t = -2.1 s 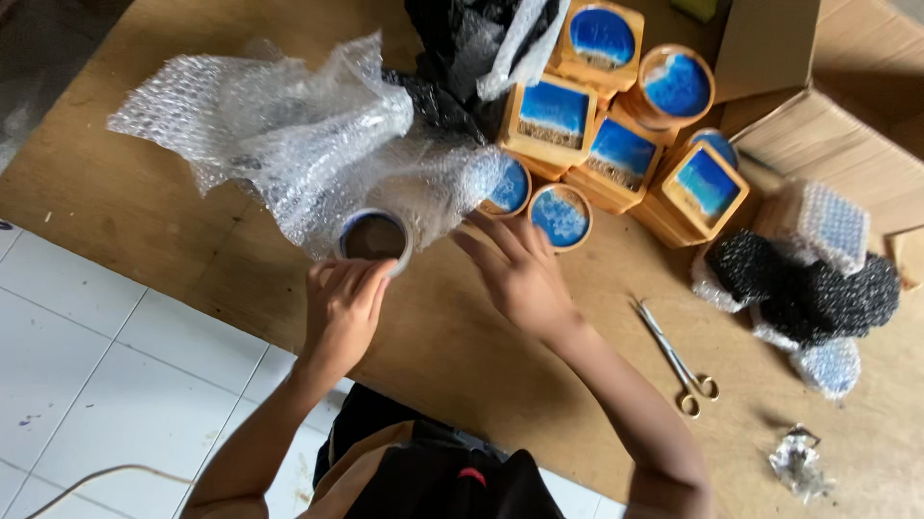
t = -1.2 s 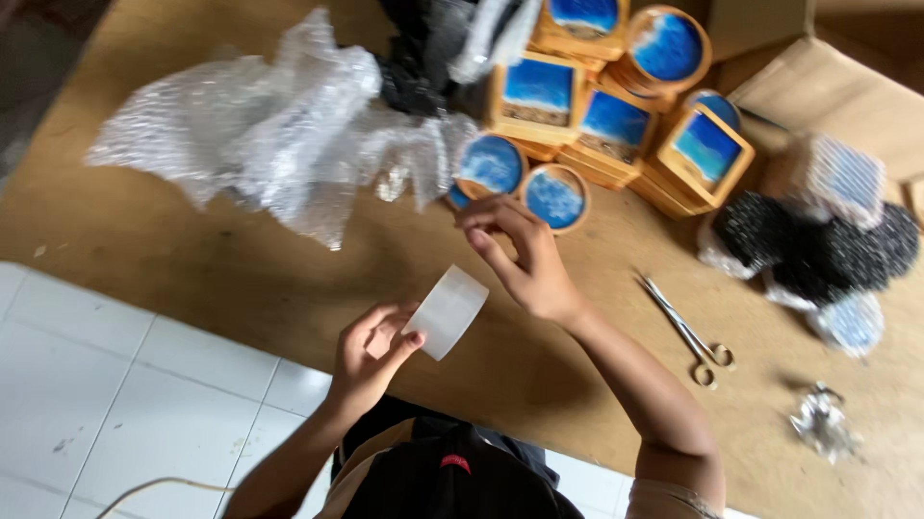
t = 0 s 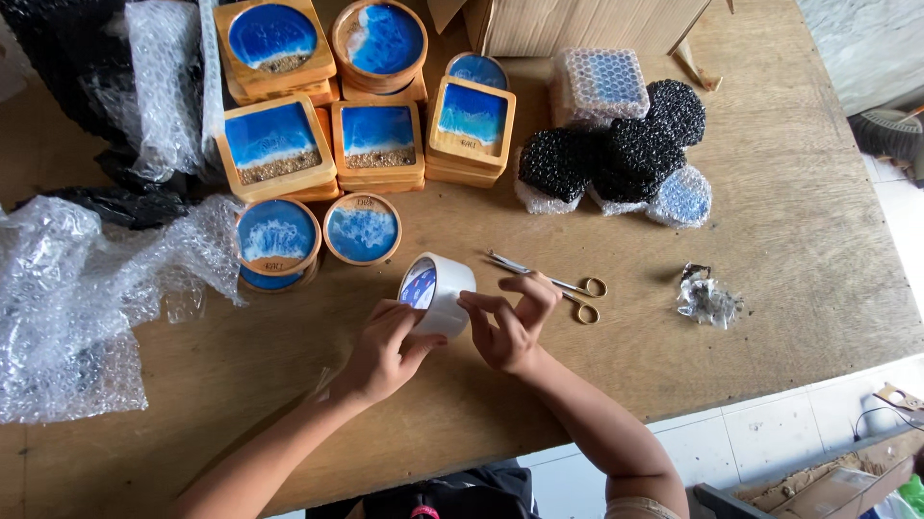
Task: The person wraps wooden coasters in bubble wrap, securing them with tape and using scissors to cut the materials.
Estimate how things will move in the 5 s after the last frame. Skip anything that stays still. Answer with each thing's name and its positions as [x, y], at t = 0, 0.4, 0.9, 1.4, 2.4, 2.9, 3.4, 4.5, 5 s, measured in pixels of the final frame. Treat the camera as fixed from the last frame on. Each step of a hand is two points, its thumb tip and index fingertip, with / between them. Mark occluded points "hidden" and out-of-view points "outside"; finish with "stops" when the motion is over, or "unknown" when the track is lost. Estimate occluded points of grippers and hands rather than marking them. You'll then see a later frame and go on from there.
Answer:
roll of clear tape: [437, 296] [411, 286] [428, 341] [442, 342] [435, 338] [427, 342] stops
gold-handled scissors: [549, 284] [549, 284] [549, 284] [549, 284] [561, 296] [528, 314] [530, 317] [506, 319] [511, 319]
left hand: [450, 341]/[431, 325] [430, 326]/[411, 304] [454, 352]/[424, 329] [459, 356]/[473, 301] [429, 354]/[443, 297] [424, 358]/[441, 301] [423, 365]/[440, 307] [424, 367]/[442, 308] [428, 370]/[433, 308]
right hand: [464, 301]/[470, 300] [471, 329]/[470, 327] [469, 292]/[475, 289] [492, 293]/[497, 276] [570, 350]/[565, 331] [545, 378]/[550, 309] [552, 384]/[551, 304] [540, 378]/[551, 329] [540, 376]/[579, 335]

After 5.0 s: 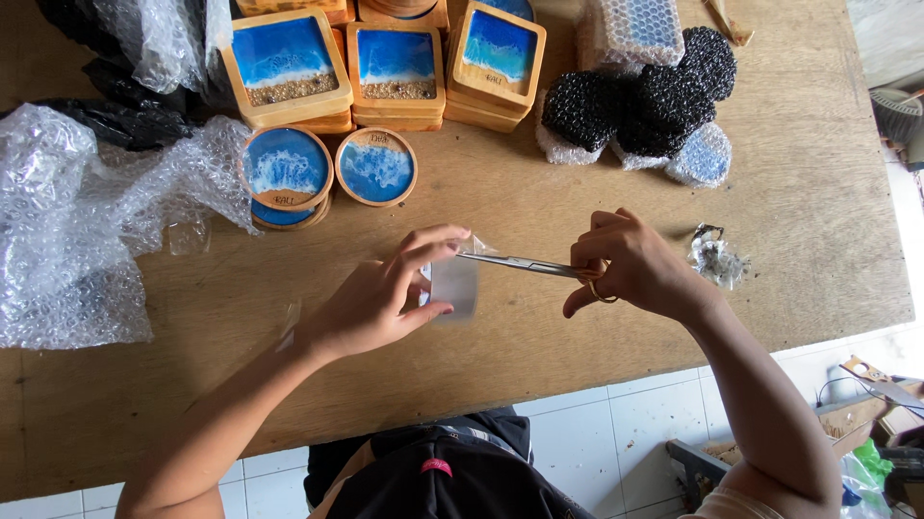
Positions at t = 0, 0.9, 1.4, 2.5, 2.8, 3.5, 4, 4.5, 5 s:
roll of clear tape: [452, 285] [451, 258] [431, 270] [424, 283] stops
gold-handled scissors: [531, 265] [536, 279] [550, 266] [540, 287] [511, 295] [522, 258] [633, 233] [597, 215] [552, 278]
left hand: [447, 311]/[460, 246] [471, 263]/[477, 242] [481, 281]/[485, 231] [459, 242]/[467, 222] [470, 278]/[483, 249] [490, 286]/[485, 274] [413, 204]/[412, 215] [417, 206]/[410, 208] [374, 146]/[370, 88]
right hand: [558, 322]/[599, 283] [562, 361]/[573, 278] [563, 362]/[579, 262] [543, 380]/[537, 287] [526, 390]/[523, 293] [502, 321]/[549, 232] [455, 257]/[514, 227] [434, 210]/[498, 228] [388, 257]/[456, 271]

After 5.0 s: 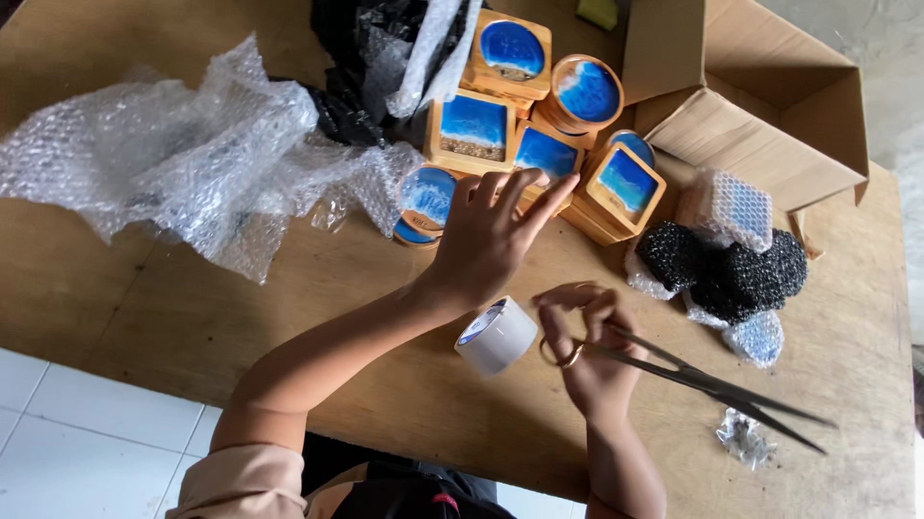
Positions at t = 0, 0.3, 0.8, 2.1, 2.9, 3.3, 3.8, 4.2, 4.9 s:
roll of clear tape: [495, 336] [495, 336] [495, 336] [488, 336] [483, 339] [483, 339] [490, 335] [497, 337] [518, 327]
gold-handled scissors: [679, 375] [566, 367] [553, 352] [621, 371] [618, 376] [618, 378] [622, 384] [620, 389] [611, 447]
left hand: [541, 216]/[573, 179] [532, 218]/[531, 219] [529, 223]/[520, 223] [507, 315]/[528, 296] [503, 294]/[518, 287] [488, 271]/[486, 275] [502, 362]/[538, 306] [512, 375]/[543, 313] [531, 367]/[535, 305]
right hand: [530, 303]/[581, 338] [463, 305]/[512, 331] [454, 318]/[521, 312] [530, 322]/[570, 344] [530, 320]/[562, 350] [530, 323]/[562, 351] [530, 323]/[563, 352] [541, 316]/[577, 345] [542, 346]/[579, 387]

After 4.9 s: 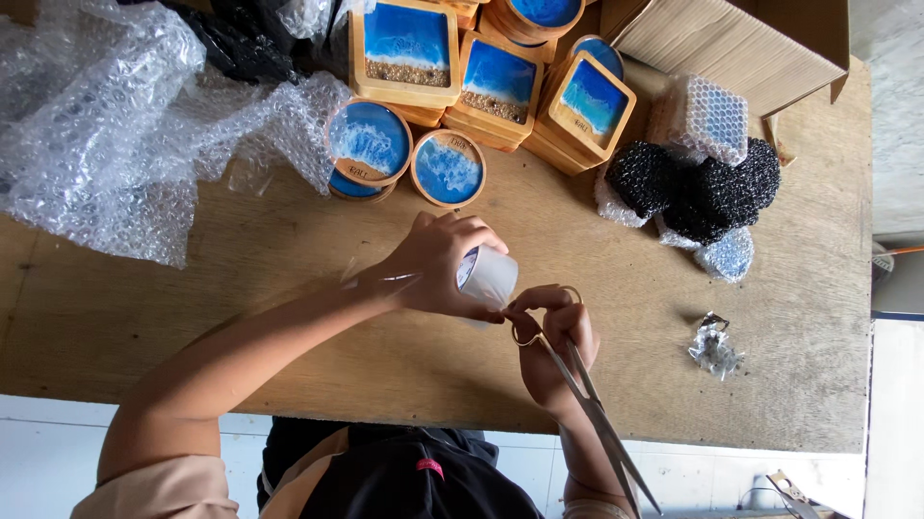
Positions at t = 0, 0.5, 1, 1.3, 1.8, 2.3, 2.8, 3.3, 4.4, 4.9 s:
roll of clear tape: [487, 278] [492, 280] [493, 285] [498, 285] [498, 288] [498, 291] [502, 294] [497, 299] [478, 292] [478, 292]
gold-handled scissors: [589, 404] [641, 279] [669, 243] [604, 268] [555, 306] [559, 300] [560, 309] [561, 319] [715, 344] [523, 345]
left hand: [501, 326]/[501, 257] [499, 319]/[513, 280] [498, 319]/[534, 256] [502, 316]/[537, 256] [505, 319]/[542, 257] [511, 319]/[538, 265] [519, 289]/[543, 277] [518, 293]/[542, 280] [505, 286]/[510, 256] [488, 285]/[511, 228]
right hand: [511, 304]/[553, 344] [533, 253]/[576, 275] [556, 255]/[586, 244] [575, 334]/[598, 281] [551, 390]/[580, 306] [560, 375]/[584, 319] [569, 373]/[605, 346] [571, 395]/[603, 342] [552, 303]/[616, 305] [415, 326]/[474, 318]

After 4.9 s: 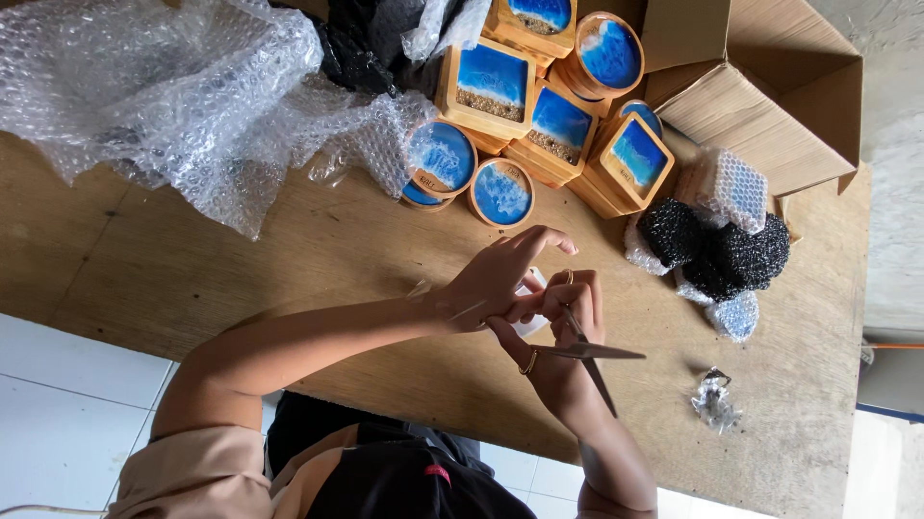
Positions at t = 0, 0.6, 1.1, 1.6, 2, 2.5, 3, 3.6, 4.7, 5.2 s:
roll of clear tape: [528, 303] [528, 303] [528, 303] [546, 304] [551, 305] [553, 308] [555, 310] [560, 311] [539, 300] [539, 300]
gold-handled scissors: [579, 350] [553, 354] [530, 332] [592, 347] [578, 331] [581, 325] [583, 329] [582, 328] [734, 320] [534, 270]
left hand: [541, 297]/[570, 249] [540, 292]/[563, 243] [550, 291]/[564, 242] [560, 298]/[574, 276] [562, 300]/[575, 298] [563, 305]/[576, 301] [563, 306]/[574, 302] [565, 302]/[577, 298] [550, 322]/[571, 290] [544, 326]/[534, 310]
right hand: [478, 321]/[537, 320] [479, 304]/[536, 312] [491, 333]/[558, 310] [562, 404]/[614, 345] [568, 396]/[613, 335] [582, 389]/[618, 331] [584, 383]/[619, 348] [586, 387]/[633, 358] [576, 326]/[638, 315] [497, 320]/[537, 265]

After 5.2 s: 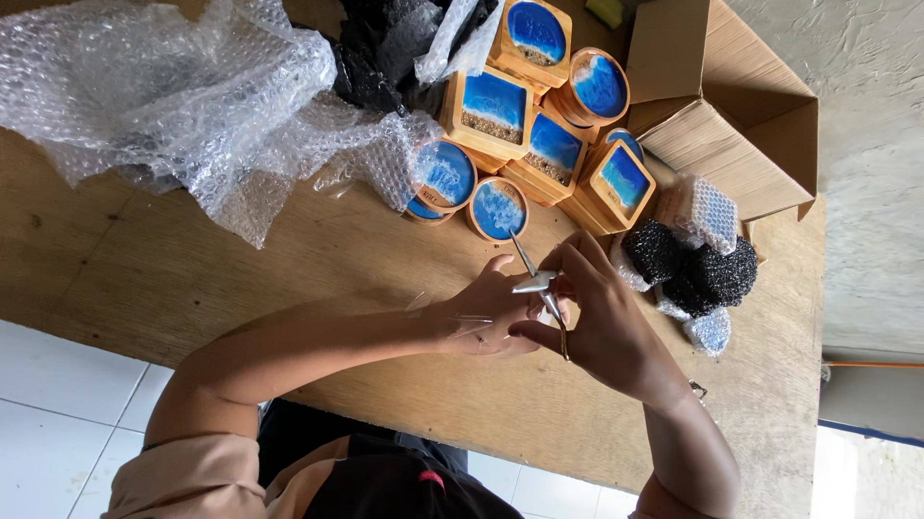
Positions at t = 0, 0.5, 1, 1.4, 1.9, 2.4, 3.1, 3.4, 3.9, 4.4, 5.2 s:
roll of clear tape: [546, 307] [542, 314] [538, 319] [538, 322] [560, 334] [590, 324] [632, 322] [630, 327] [618, 330] [613, 328] [580, 314]
gold-handled scissors: [541, 285] [497, 291] [588, 318] [620, 270] [602, 254] [612, 251] [615, 343] [594, 361] [587, 351] [592, 355] [586, 344]
left hand: [545, 340]/[536, 324] [527, 344]/[529, 317] [538, 340]/[558, 302] [540, 317]/[555, 311] [553, 334]/[559, 338] [576, 372]/[570, 369] [590, 328]/[593, 318] [592, 331]/[601, 323] [590, 333]/[601, 320] [590, 332]/[601, 319] [560, 317]/[572, 298]
right hand: [506, 332]/[544, 281] [504, 324]/[535, 278] [532, 355]/[587, 291] [552, 284]/[556, 284] [564, 284]/[546, 282] [586, 269]/[565, 275] [588, 399]/[601, 336] [587, 434]/[614, 361] [589, 424]/[620, 352] [600, 400]/[641, 390] [590, 405]/[634, 374]

